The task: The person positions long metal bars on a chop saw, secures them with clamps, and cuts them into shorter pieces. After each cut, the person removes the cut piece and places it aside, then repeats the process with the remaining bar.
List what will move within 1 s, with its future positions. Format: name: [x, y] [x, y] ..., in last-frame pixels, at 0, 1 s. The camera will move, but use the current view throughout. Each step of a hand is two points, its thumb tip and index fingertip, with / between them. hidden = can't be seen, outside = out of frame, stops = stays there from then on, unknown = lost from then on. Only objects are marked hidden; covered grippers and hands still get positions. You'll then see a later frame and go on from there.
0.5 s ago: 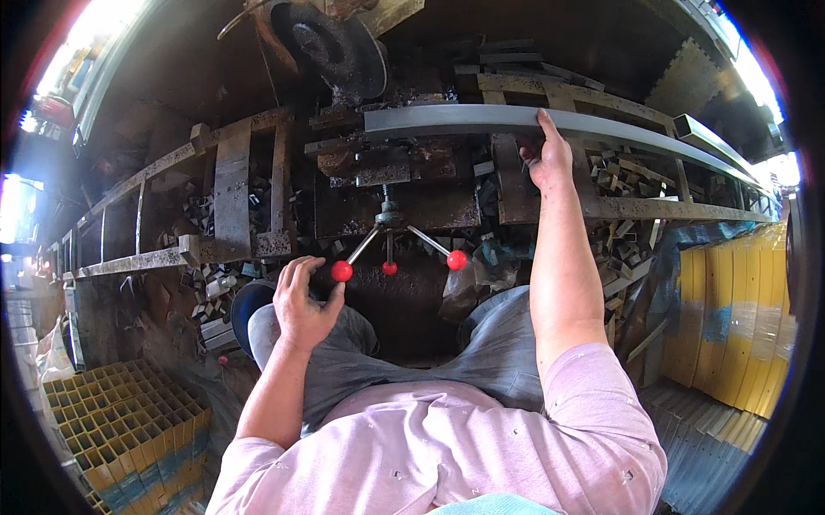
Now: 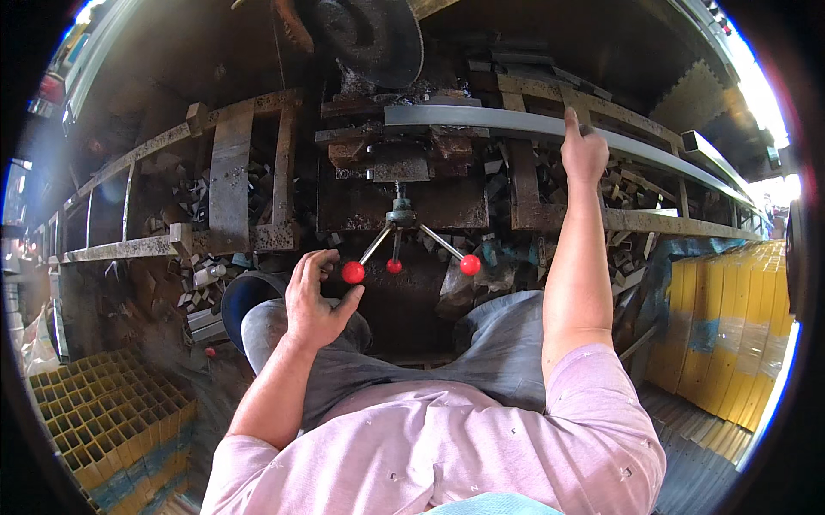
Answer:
left hand: [357, 289]/[336, 253] [481, 277]/[477, 266]
right hand: [557, 113]/[572, 127] [520, 144]/[537, 138]

